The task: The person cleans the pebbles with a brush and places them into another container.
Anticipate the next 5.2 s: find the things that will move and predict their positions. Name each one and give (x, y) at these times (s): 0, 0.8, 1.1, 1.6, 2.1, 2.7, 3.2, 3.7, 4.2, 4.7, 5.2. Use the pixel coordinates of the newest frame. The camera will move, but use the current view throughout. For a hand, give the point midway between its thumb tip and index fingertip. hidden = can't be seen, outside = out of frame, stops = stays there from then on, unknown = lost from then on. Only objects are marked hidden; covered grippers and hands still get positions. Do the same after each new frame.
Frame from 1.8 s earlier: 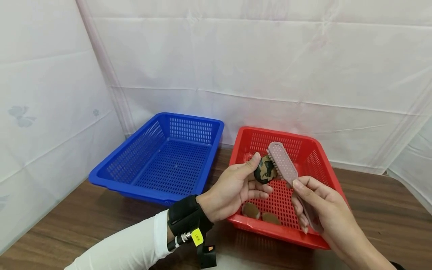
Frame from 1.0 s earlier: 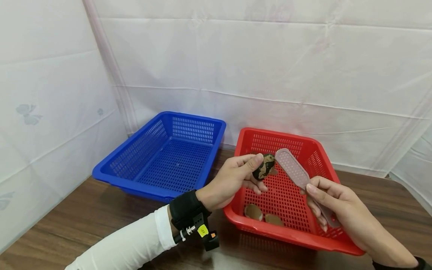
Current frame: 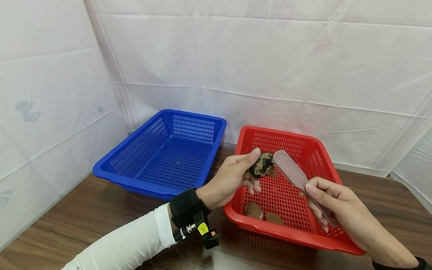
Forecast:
pink scrub brush: (302, 183) (304, 180) (306, 180) (309, 178) (303, 182) (301, 184) (304, 181) (305, 180) (307, 179) (310, 177) (311, 176)

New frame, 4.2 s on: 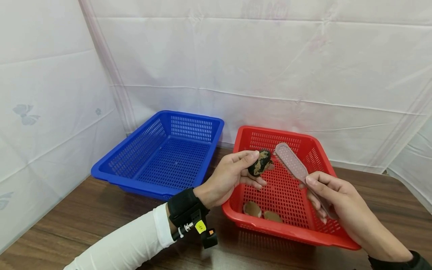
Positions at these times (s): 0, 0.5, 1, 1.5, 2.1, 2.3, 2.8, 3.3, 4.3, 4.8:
pink scrub brush: (304, 176) (306, 174) (307, 174) (301, 181) (303, 180) (302, 179) (302, 176) (297, 185) (302, 183) (299, 186)

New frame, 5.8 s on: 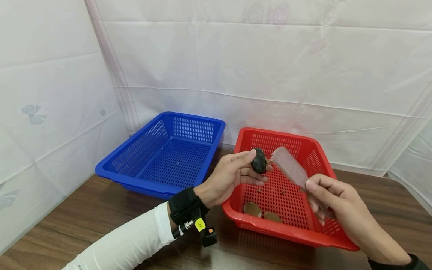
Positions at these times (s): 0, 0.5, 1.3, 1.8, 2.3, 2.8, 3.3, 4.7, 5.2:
pink scrub brush: (303, 181) (300, 183) (301, 179) (304, 177) (298, 184) (302, 179) (296, 188) (301, 179) (298, 183)

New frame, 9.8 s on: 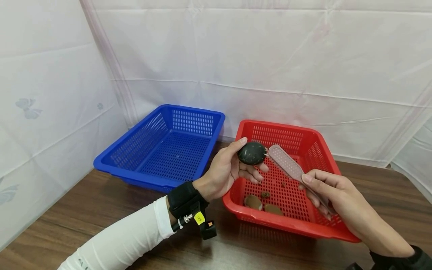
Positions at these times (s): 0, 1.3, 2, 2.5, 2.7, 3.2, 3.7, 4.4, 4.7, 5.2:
dark pebble with mud patches: (252, 153) hidden (252, 153) (252, 153) (254, 154) (256, 153) (265, 160) (260, 155) stops

